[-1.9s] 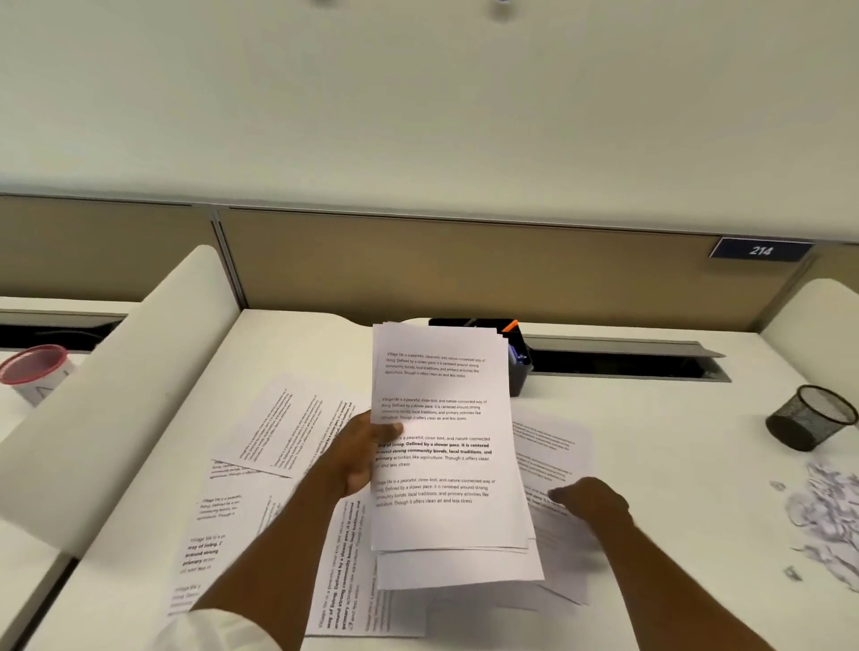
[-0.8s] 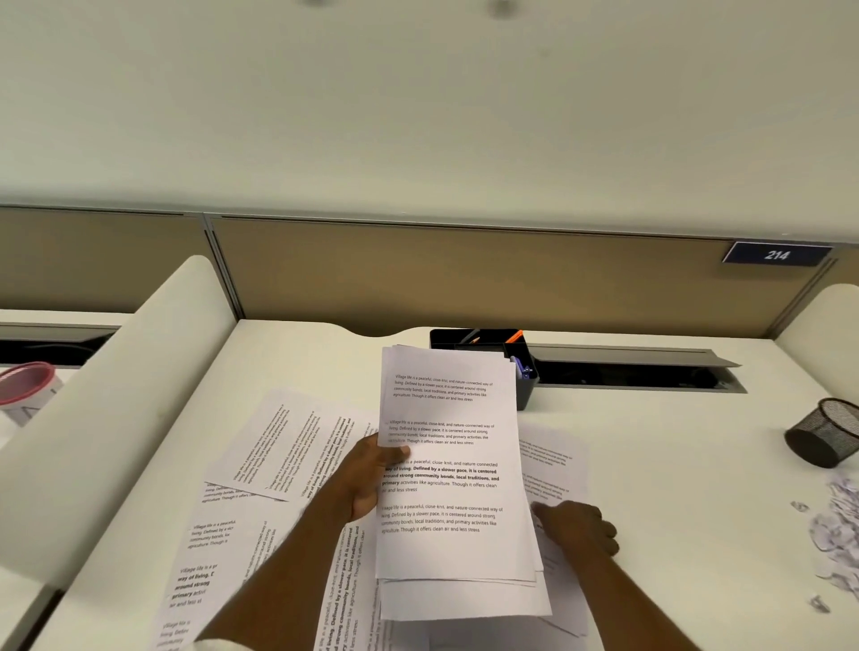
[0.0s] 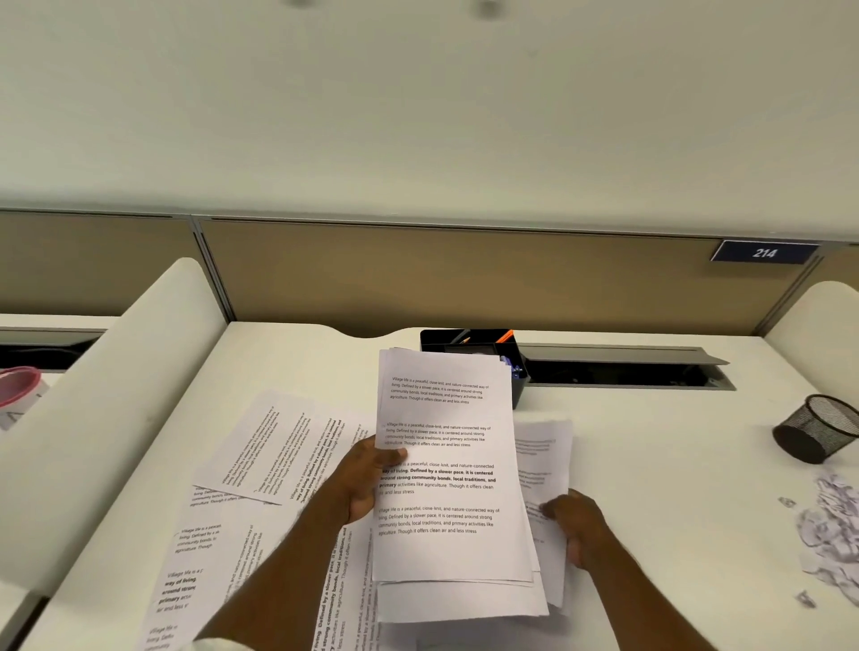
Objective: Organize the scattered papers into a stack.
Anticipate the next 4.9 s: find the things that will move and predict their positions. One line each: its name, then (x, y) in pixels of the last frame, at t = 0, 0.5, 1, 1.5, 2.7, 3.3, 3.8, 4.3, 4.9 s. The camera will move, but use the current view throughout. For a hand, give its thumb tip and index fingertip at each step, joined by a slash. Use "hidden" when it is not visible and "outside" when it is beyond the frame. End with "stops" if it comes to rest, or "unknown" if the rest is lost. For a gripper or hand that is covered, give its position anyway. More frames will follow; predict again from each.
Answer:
stack of printed papers: (450, 481) (478, 484) (494, 485) (482, 463) (476, 422) (444, 453) (417, 469) (397, 464) (415, 460)
printed paper sheet: (542, 497) (569, 496) (579, 489) hidden hidden hidden hidden hidden hidden
printed paper sheet: hidden hidden hidden (518, 617) (518, 617) (518, 617) (485, 617) (483, 552) (513, 502)
left hand: (409, 460)/(416, 443) (436, 464)/(443, 446) (445, 470)/(452, 444) (443, 458)/(442, 435) (443, 429)/(443, 418) (408, 459)/(409, 440) (379, 468)/(383, 449) (357, 459)/(367, 444) (380, 456)/(384, 441)
right hand: (541, 519)/(539, 505) (553, 515)/(545, 489) (562, 451)/(536, 459) (519, 467)/(507, 440) (503, 442)/(502, 427) (520, 491)/(540, 510) (518, 533)/(529, 529) (487, 520)/(528, 512) (510, 505)/(522, 500)

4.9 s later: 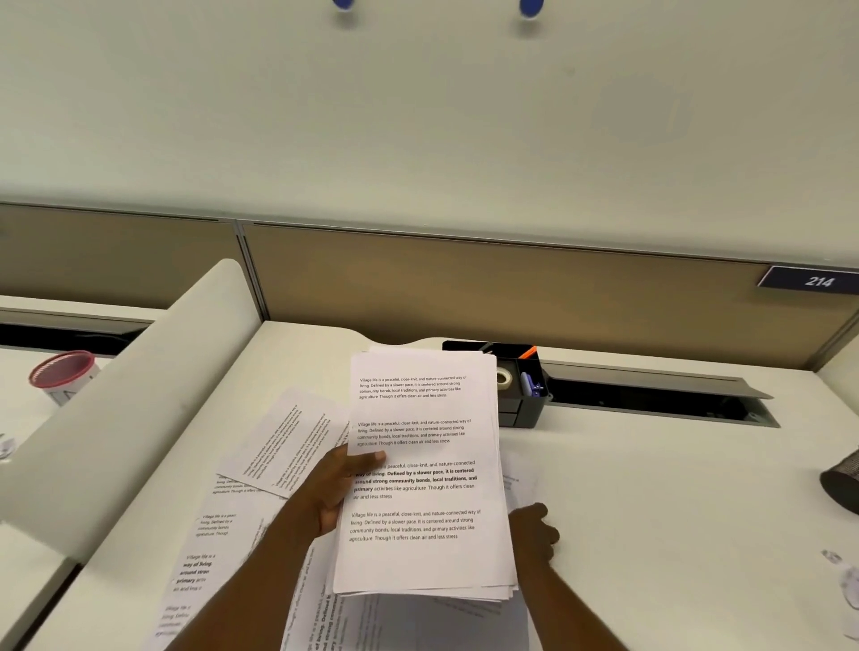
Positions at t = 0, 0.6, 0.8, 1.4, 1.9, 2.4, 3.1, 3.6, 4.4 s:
stack of printed papers: (424, 470) (438, 469) (449, 470) (449, 476) (447, 476) (451, 474) (421, 452) (384, 471) (376, 484)
printed paper sheet: (515, 523) (541, 535) (553, 521) hidden hidden hidden hidden hidden hidden
printed paper sheet: (251, 544) (251, 544) (251, 544) (251, 544) (251, 544) (251, 544) (251, 544) (270, 557) (265, 573)
left hand: (390, 463)/(396, 448) (404, 463)/(409, 448) (415, 466)/(416, 450) (419, 469)/(414, 437) (414, 451)/(420, 449) (411, 448)/(406, 433) (375, 442)/(375, 427) (277, 564)/(234, 616) (286, 606)/(203, 648)
right hand: (519, 525)/(533, 522) (519, 501)/(505, 476) (514, 479)/(505, 455) (495, 447)/(480, 445) (482, 460)/(468, 429) (489, 461)/(479, 434) (454, 454)/(448, 439) (417, 472)/(407, 458) (408, 480)/(397, 468)

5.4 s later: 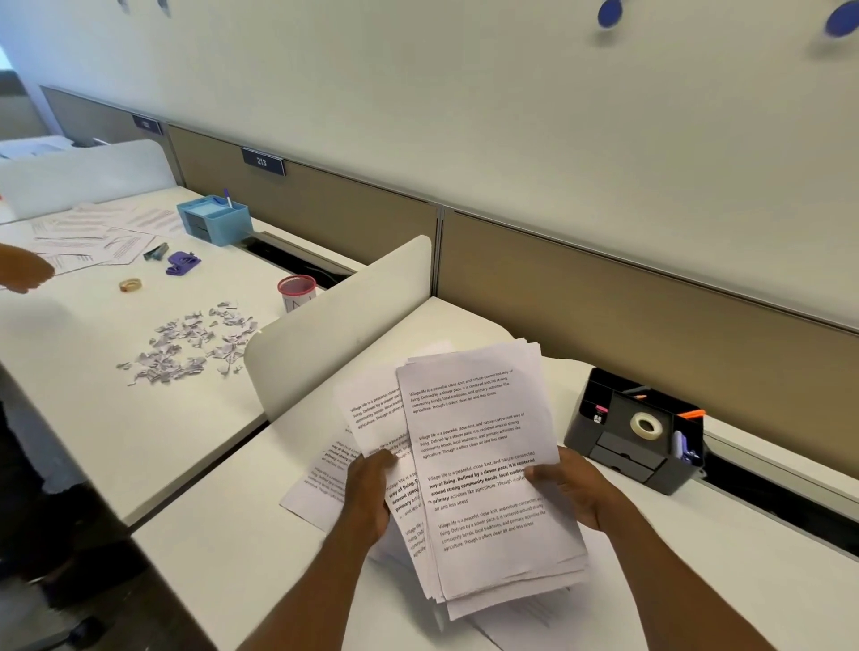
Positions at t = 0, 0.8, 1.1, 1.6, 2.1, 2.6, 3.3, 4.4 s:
stack of printed papers: (486, 472) (481, 448) (479, 440) (513, 380) (517, 428) (513, 399) (495, 432) (519, 462)
printed paper sheet: (384, 450) (406, 397) hidden hidden hidden hidden hidden hidden
printed paper sheet: (530, 620) (530, 620) (530, 620) (530, 620) (530, 620) (530, 620) (509, 581) hidden
left hand: (396, 468)/(403, 455) (444, 416)/(440, 418) (444, 418)/(444, 407) (484, 380)/(480, 360) (494, 427)/(491, 420) (488, 394)/(490, 377) (466, 418)/(478, 401) (492, 441)/(500, 438)
right hand: (524, 478)/(515, 460) (518, 454)/(517, 429) (517, 450)/(513, 436) (541, 405)/(544, 385) (549, 462)/(551, 447) (605, 423)/(583, 442) (553, 566)/(583, 579) (560, 455)/(542, 455)

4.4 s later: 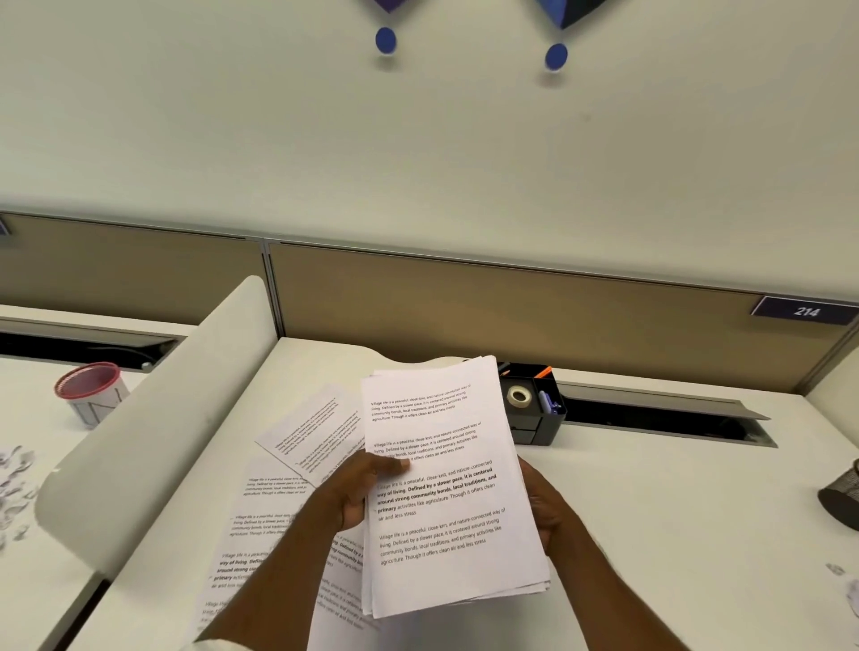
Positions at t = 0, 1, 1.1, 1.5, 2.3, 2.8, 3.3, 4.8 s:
stack of printed papers: (443, 481) (463, 478) (459, 476) (436, 447) (425, 430) (423, 431) (427, 438) (442, 418)
printed paper sheet: (318, 436) (318, 436) (318, 436) (318, 436) (329, 409) (346, 411) (363, 433) hidden
left hand: (412, 473)/(417, 465) (441, 461)/(436, 438) (436, 459)/(429, 437) (348, 441)/(351, 468) (353, 479)/(297, 474) (335, 459)/(334, 466) (350, 472)/(355, 463) (413, 425)/(404, 406)
right hand: (478, 460)/(461, 465) (498, 479)/(488, 462) (494, 481)/(483, 455) (470, 447)/(461, 418) (454, 422)/(448, 400) (454, 427)/(447, 403) (460, 437)/(454, 413) (474, 421)/(473, 397)

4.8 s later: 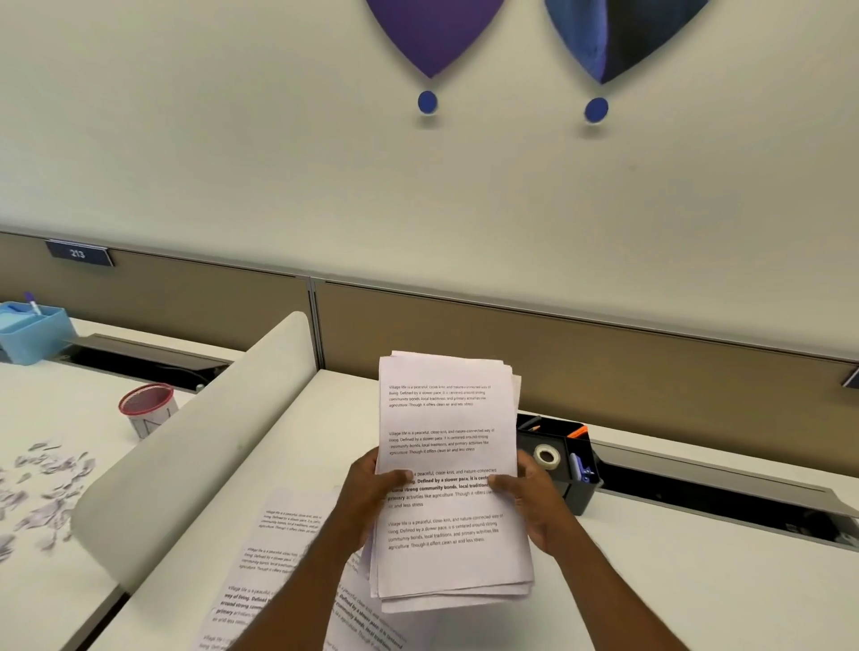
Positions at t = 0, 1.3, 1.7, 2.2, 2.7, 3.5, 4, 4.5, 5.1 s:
stack of printed papers: (450, 477) (432, 513) (439, 523) (456, 529) (453, 524) (436, 517) (427, 540) (409, 537) (438, 508)
printed paper sheet: (362, 615) (362, 615) (362, 615) (362, 638) (369, 548) hidden hidden hidden hidden
printed paper sheet: (307, 543) (307, 543) (307, 543) (307, 543) (307, 543) (307, 543) (307, 543) (307, 543) (331, 597)
left hand: (415, 482)/(412, 458) (389, 507)/(400, 487) (353, 481)/(367, 505) (367, 585)/(335, 544) (365, 560)/(371, 550) (397, 507)/(413, 494) (383, 524)/(399, 504) (366, 513)/(372, 480) (344, 578)/(292, 558)
right hand: (484, 484)/(487, 456) (469, 526)/(460, 503) (469, 540)/(466, 513) (482, 548)/(483, 518) (480, 541)/(482, 512) (472, 525)/(468, 492) (471, 527)/(461, 496) (448, 521)/(444, 499) (464, 518)/(462, 490)

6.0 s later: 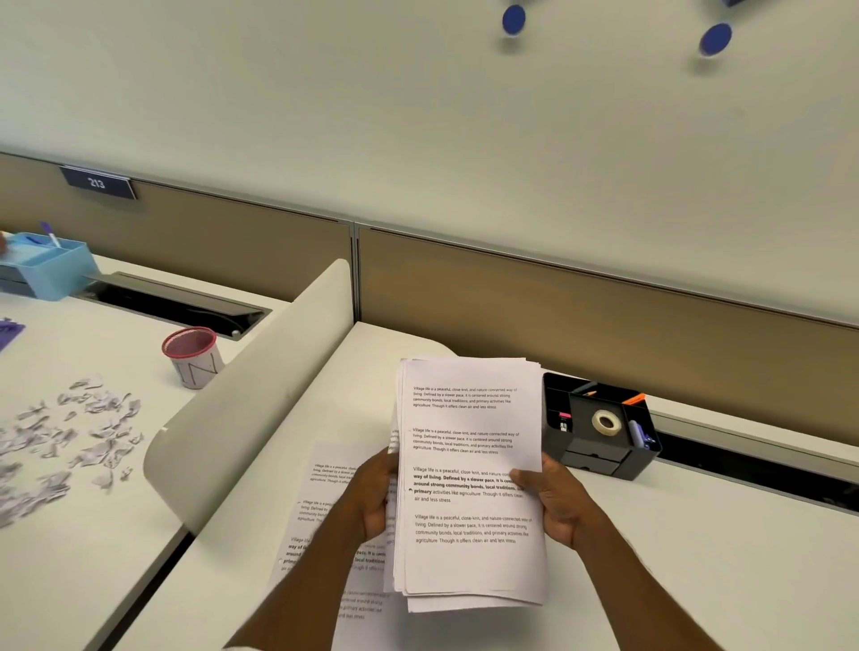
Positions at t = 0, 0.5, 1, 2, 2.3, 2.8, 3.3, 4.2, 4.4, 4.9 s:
stack of printed papers: (471, 479) (471, 465) (461, 488) (460, 477) (460, 477) (477, 471) (494, 488) (490, 476) (482, 476) (482, 473)
printed paper sheet: (315, 537) (315, 537) (315, 537) (347, 556) (354, 553) (330, 550) (375, 514) (390, 513) (394, 529) hidden
left hand: (412, 457)/(428, 462) (432, 468)/(448, 447) (416, 468)/(429, 455) (366, 513)/(314, 482) (369, 514)/(296, 488) (359, 497)/(371, 492) (456, 528)/(450, 536) (397, 522)/(346, 505) (405, 509)/(369, 483) (439, 438)/(460, 451)
right hand: (506, 480)/(500, 455) (508, 466)/(502, 439) (503, 477)/(496, 466) (489, 474)/(484, 437) (491, 474)/(485, 437) (508, 468)/(502, 432) (527, 477)/(519, 437) (521, 471)/(512, 436) stops

